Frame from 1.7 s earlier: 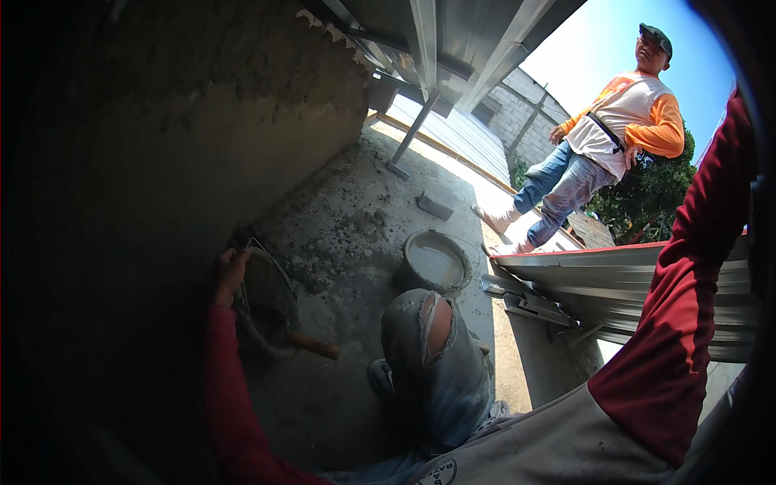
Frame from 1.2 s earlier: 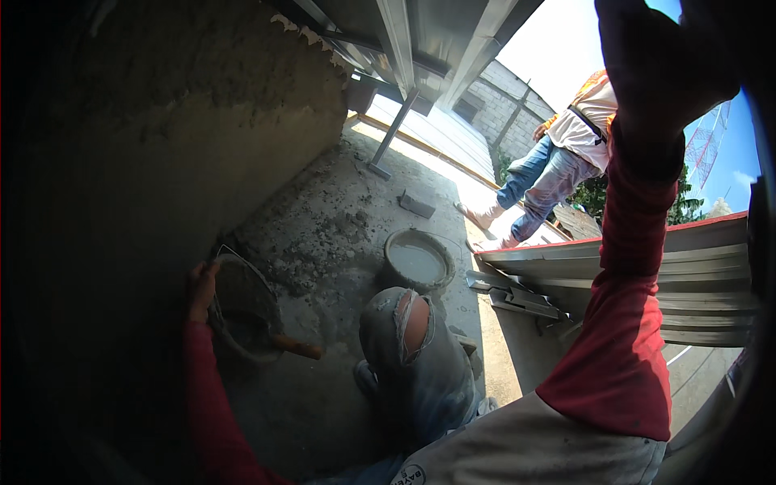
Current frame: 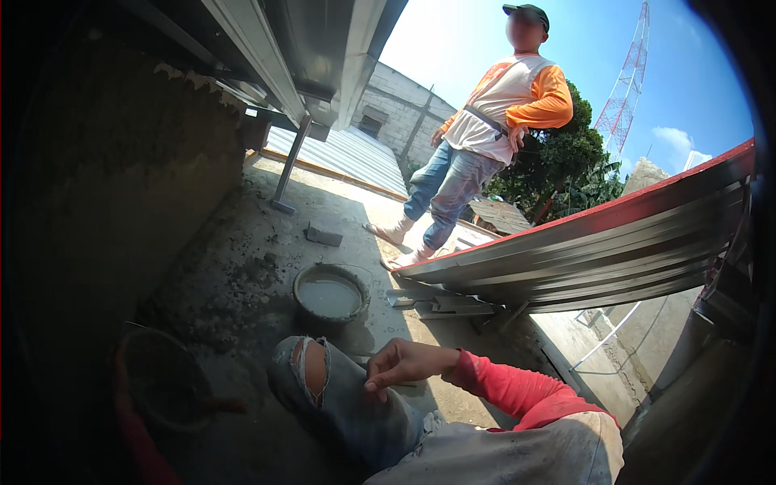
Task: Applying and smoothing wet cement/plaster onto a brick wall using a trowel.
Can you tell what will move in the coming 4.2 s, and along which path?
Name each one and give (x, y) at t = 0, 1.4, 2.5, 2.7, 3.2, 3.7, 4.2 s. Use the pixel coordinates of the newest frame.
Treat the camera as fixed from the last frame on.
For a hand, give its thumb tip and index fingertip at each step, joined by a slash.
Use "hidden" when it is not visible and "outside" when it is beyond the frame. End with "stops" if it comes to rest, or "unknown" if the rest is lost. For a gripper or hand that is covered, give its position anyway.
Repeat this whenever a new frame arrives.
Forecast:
mortar bucket with wire handle: (164, 378) (177, 389) (164, 395) (150, 408) (151, 473) (192, 477) hidden
pointed trowel with wooden handle: (204, 404) (196, 398) (218, 408) (211, 389) (146, 203) (155, 432) (640, 320)
left hand: (117, 345)/(120, 341) (138, 361)/(140, 381) (114, 380)/(121, 391) (99, 394)/(107, 400) unknown
right hand: (369, 392)/(366, 391) (213, 409)/(214, 388) (227, 410)/(231, 429) (223, 389)/(220, 410) (84, 213)/(100, 179) (174, 436)/(157, 409) (632, 312)/(626, 290)

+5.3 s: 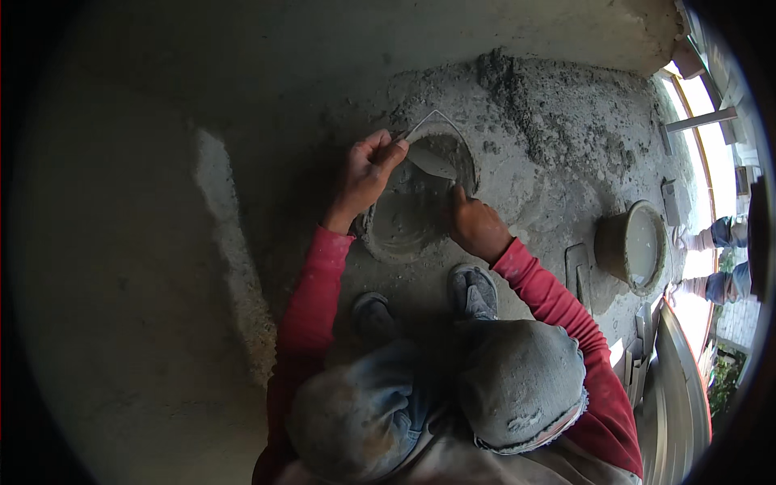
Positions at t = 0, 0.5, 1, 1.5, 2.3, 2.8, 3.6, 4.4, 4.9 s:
mortar bucket with wire handle: (418, 192) (431, 182) (421, 178) (433, 192) (428, 194) (423, 185) (301, 209) (321, 160) (295, 170)
pointed trowel with wooden handle: (451, 179) (450, 211) (440, 225) (459, 185) (460, 220) (439, 248) hidden (365, 241) (346, 72)
left hand: (397, 141)/(375, 161) (411, 138)/(388, 158) (393, 134)/(372, 156) (420, 151)/(397, 170) (430, 169)/(406, 183) (384, 148)/(372, 167) (222, 216)/(236, 221) (303, 146)/(282, 176) (221, 166)/(234, 175)
right hand: (452, 222)/(460, 212) (456, 231)/(460, 226) (456, 238)/(460, 230) (462, 224)/(466, 215) (456, 251)/(458, 242) (447, 253)/(447, 277) unknown

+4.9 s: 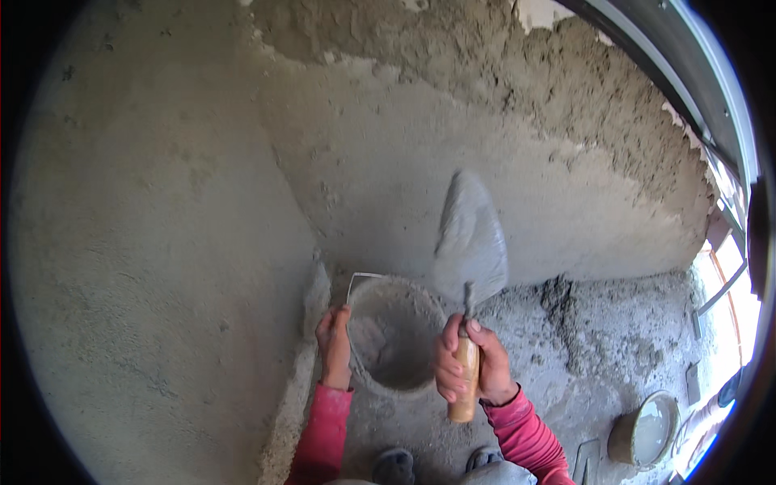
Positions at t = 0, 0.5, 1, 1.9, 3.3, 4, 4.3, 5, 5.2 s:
mortar bucket with wire handle: (394, 336) (364, 354) (430, 345) (419, 348) (468, 338) (373, 353) (390, 346) (506, 350) (468, 326)
pointed trowel with wooden handle: (468, 297) (449, 137) (445, 391) (575, 104) (439, 380) (454, 50) (445, 364) (446, 392) (470, 364)
left hand: (343, 306)/(348, 317) (334, 325)/(335, 344) (430, 342)/(422, 348) (368, 322)/(367, 343) (409, 311)/(398, 325) (329, 332)/(337, 341) (344, 329)/(347, 343) (444, 339)/(430, 348) (391, 309)/(396, 314)
right hand: (469, 317)/(455, 342) (458, 158)/(467, 155) (438, 388)/(449, 401) (550, 128)/(557, 132) (447, 378)/(446, 395) (454, 88)/(467, 83) (451, 383)/(458, 378) (447, 391)/(448, 414) (481, 361)/(482, 386)

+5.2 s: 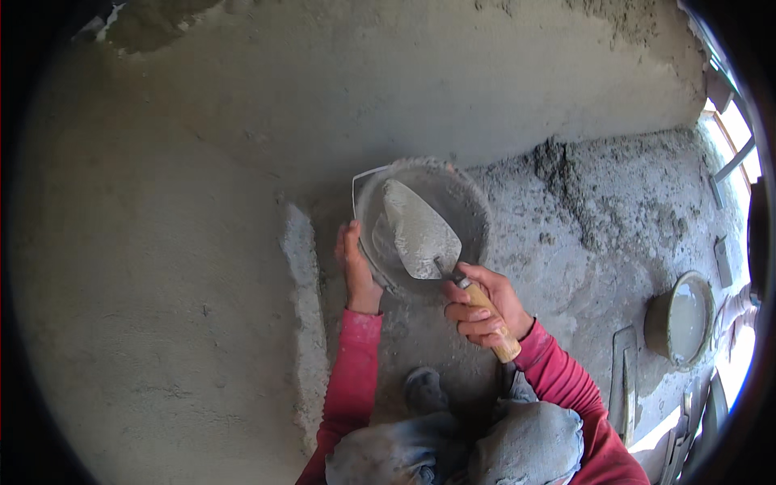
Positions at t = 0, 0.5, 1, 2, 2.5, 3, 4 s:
mortar bucket with wire handle: (424, 227) (407, 258) (447, 258) (649, 220) (671, 240) stops
pointed trowel with wooden handle: (449, 269) (439, 4) (604, 307) (586, 296) (530, 174) (660, 188) (592, 240)
left hand: (354, 227)/(363, 231) (347, 249)/(353, 250) (399, 229)/(406, 229) (628, 193)/(617, 198) (477, 233)/(472, 250) (432, 298)/(492, 303) (532, 165)/(523, 163)
right hand: (462, 262)/(469, 295) (426, 24)/(452, 34) (602, 310)/(591, 317) (583, 296)/(574, 303) (538, 164)/(531, 171) (663, 197)/(652, 201) (586, 232)/(578, 242)

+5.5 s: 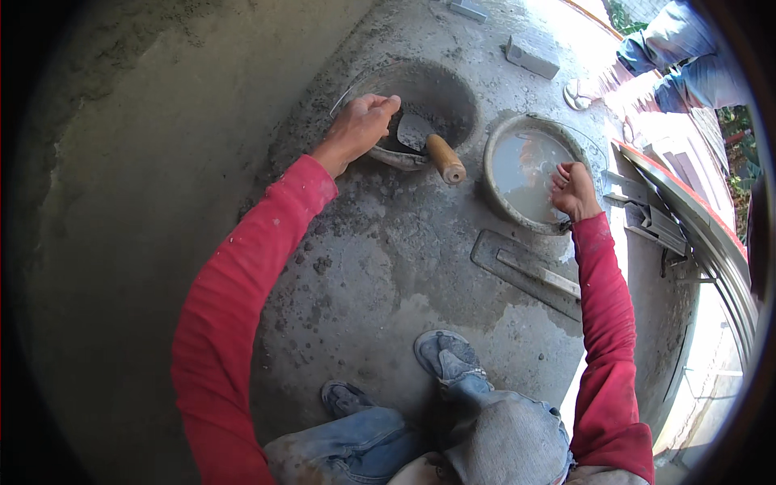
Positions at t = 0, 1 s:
mortar bucket with wire handle: (410, 115) (432, 114)
pointed trowel with wooden handle: (428, 143) (446, 80)
left hand: (400, 98)/(386, 101) (349, 99)/(355, 110)
right hand: (560, 161)/(552, 161) (475, 92)/(452, 85)

